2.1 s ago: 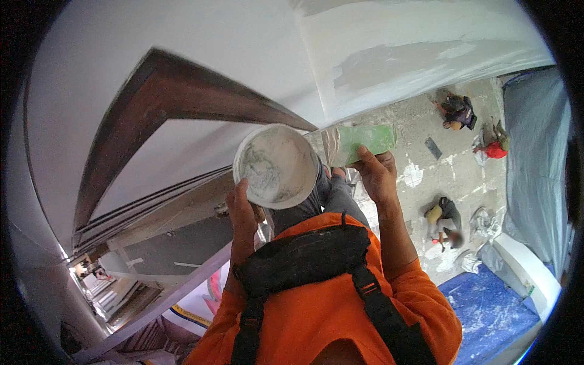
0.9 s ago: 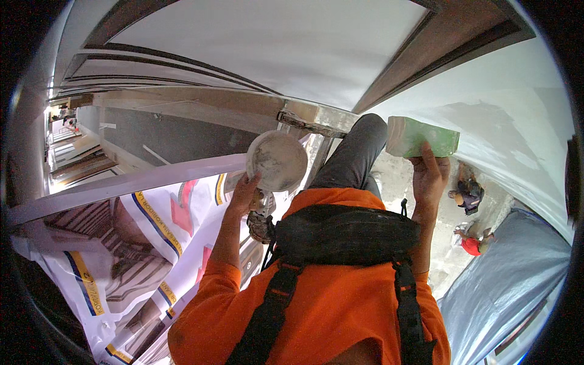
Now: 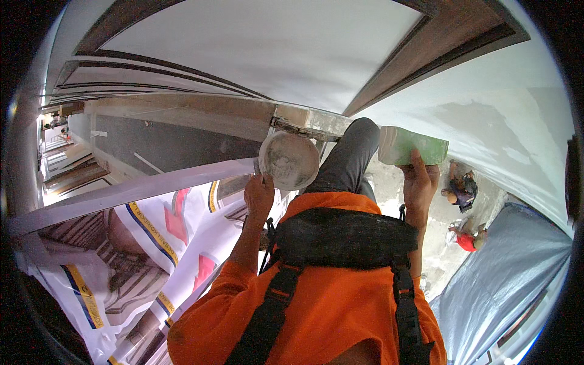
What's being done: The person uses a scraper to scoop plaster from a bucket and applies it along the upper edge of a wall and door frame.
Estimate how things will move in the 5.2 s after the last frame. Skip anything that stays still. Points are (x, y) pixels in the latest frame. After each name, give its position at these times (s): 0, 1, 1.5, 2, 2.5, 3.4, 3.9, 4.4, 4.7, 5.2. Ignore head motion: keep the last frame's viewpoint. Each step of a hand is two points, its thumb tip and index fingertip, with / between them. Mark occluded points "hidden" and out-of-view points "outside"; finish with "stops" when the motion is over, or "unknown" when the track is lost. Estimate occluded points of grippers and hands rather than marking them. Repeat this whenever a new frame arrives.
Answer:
green plastic scraper: (412, 147) (385, 113) (372, 138) (371, 141) (366, 145) (369, 147) (375, 142) (368, 150) (358, 157) (373, 148)
small metal putty knife: (259, 170) (316, 128) (331, 137) (331, 137) (331, 138) (341, 146) (334, 142) (335, 143) (351, 146) (337, 139)
left hand: (270, 174)/(264, 179) (311, 138)/(320, 143) (324, 149)/(322, 157) (323, 148)/(325, 155) (322, 147)/(316, 159) (331, 156)/(326, 166) (324, 152)/(318, 163) (325, 153)/(319, 161) (340, 156)/(332, 165) (329, 146)/(323, 157)
right hand: (419, 151)/(415, 143) (399, 130)/(402, 120) (384, 157)/(385, 148) (381, 160)/(376, 146) (376, 165)/(369, 151) (373, 167)/(370, 155) (384, 163)/(379, 150) (375, 169)/(369, 158) (368, 169)/(362, 155) (380, 168)/(376, 156)

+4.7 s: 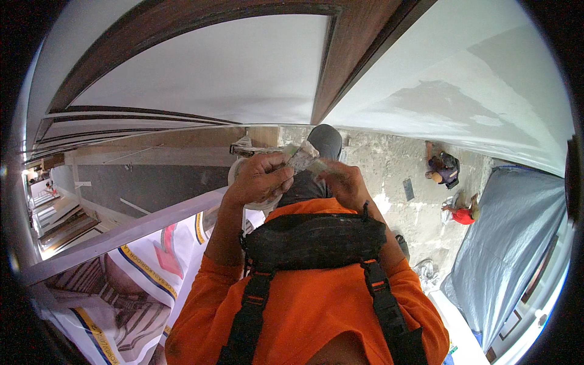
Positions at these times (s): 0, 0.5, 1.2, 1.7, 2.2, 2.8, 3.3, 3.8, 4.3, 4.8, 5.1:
green plastic scraper: (315, 165) (325, 154) (325, 149) (348, 143) (336, 148) (350, 144) (369, 135) (367, 135) (362, 137) (387, 120) (402, 103)
small metal putty knife: (300, 158) (287, 153) (290, 154) (290, 146) (307, 133) (320, 122) (331, 115) (331, 119) (335, 119) (304, 109) (293, 108)
left hand: (291, 169)/(286, 179) (282, 162)/(278, 173) (283, 163)/(278, 173) (290, 153)/(290, 158) (306, 143)/(304, 141) (322, 132)/(317, 130) (332, 126)/(332, 121) (329, 125)/(329, 123) (330, 122)/(343, 113) (306, 118)/(304, 118) (294, 118)/(293, 118)
right hand: (327, 174)/(318, 162) (336, 171)/(330, 160) (335, 165)/(330, 154) (361, 159)/(358, 152) (347, 163)/(346, 157) (356, 159)/(352, 155) (375, 151)/(371, 148) (374, 146)/(364, 141) (369, 149)/(361, 142) (389, 134)/(385, 129) (398, 121)/(405, 107)

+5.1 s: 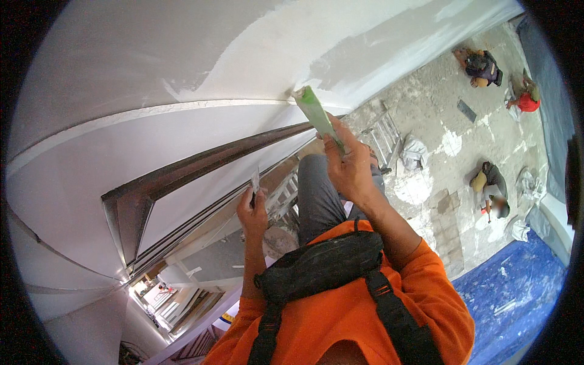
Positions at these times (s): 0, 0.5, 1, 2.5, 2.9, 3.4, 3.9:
green plastic scraper: (317, 116) (291, 126) (288, 126) (312, 114) (322, 112) (329, 109) (327, 100)
small metal putty knife: (255, 182) (257, 185) (227, 204) (229, 215) stops
left hand: (260, 190)/(262, 189) (262, 194)/(264, 191) (235, 211)/(238, 211) (236, 218)/(240, 222) stops
right hand: (327, 139)/(324, 115) (293, 156)/(294, 116) (289, 151)/(291, 108) (322, 134)/(313, 112) (336, 126)/(332, 112) (341, 112)/(341, 105) (319, 106)/(321, 99)

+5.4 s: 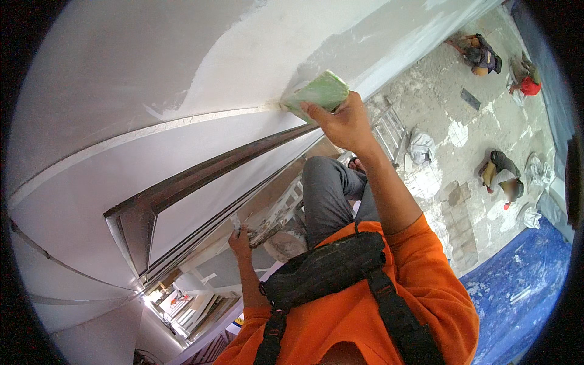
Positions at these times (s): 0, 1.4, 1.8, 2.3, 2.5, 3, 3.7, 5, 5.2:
green plastic scraper: (316, 97) (331, 100) (336, 117) (312, 130) (297, 136) (330, 118) (318, 99) (323, 104) (315, 96)
right hand: (306, 106)/(309, 100) (318, 103)/(317, 89) (334, 117)/(332, 104) (313, 136)/(308, 120) (296, 149)/(291, 123) (328, 128)/(320, 111) (312, 107)/(313, 104) (319, 110)/(320, 107) (311, 105)/(314, 104)

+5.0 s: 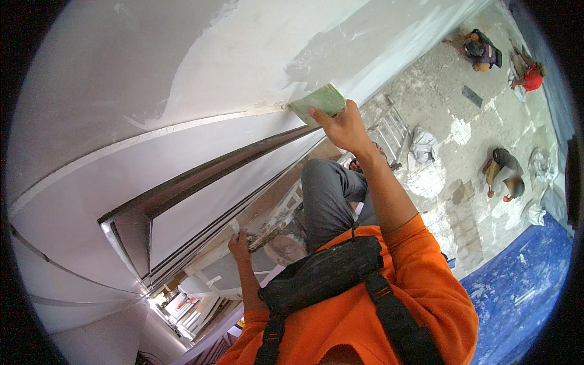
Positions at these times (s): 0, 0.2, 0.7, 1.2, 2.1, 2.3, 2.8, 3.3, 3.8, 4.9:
green plastic scraper: (317, 105) (308, 97) (322, 88) (307, 135) (309, 98) (301, 95) (291, 139) (297, 146) (264, 90) (267, 106)
right hand: (312, 111)/(314, 108) (303, 106)/(307, 105) (311, 97)/(310, 88) (309, 136)/(301, 120) (305, 107)/(304, 104) (295, 106)/(298, 106) (279, 141)/(270, 116) (286, 151)/(271, 130) (257, 114)/(266, 115) (259, 125)/(261, 118)

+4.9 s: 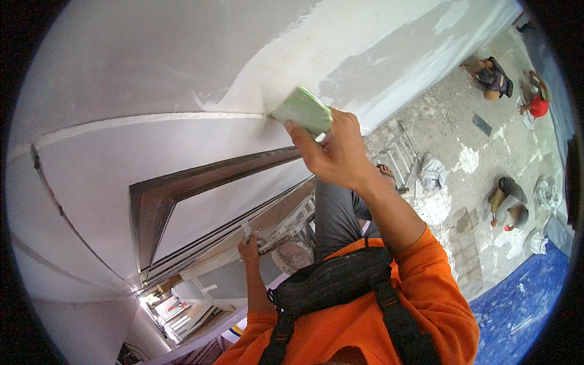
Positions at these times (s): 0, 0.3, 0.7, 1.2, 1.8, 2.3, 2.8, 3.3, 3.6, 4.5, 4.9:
small white plaster bucket: (294, 258) (294, 258) (294, 258) (294, 258) (294, 258) (299, 255) (270, 285) (253, 244) (266, 241) (306, 219) (304, 217)
green plastic scraper: (302, 112) (320, 115) (283, 160) (287, 105) (356, 170) (343, 186) (305, 208) (294, 214) (305, 223) (327, 213) (330, 207)
small metal putty knife: (246, 230) (246, 230) (246, 229) (246, 230) (255, 269) (286, 265) (261, 299) (236, 253) (245, 241) (297, 197) (290, 195)
left hand: (254, 234)/(257, 237) (253, 233)/(257, 235) (254, 233)/(256, 236) (254, 233)/(257, 237) (266, 266)/(271, 271) (297, 269)/(299, 272) (272, 297)/(274, 295) (249, 252)/(251, 248) (255, 240)/(257, 237) (301, 205)/(292, 198) (296, 202)/(291, 197)
right hand: (294, 127)/(295, 122) (295, 129)/(287, 110) (283, 165)/(269, 139) (285, 126)/(286, 121) (355, 169)/(354, 164) (340, 186)/(340, 179) (302, 211)/(300, 202) (292, 223)/(285, 212) (307, 228)/(290, 222) (339, 215)/(326, 211) (329, 218)/(331, 212)

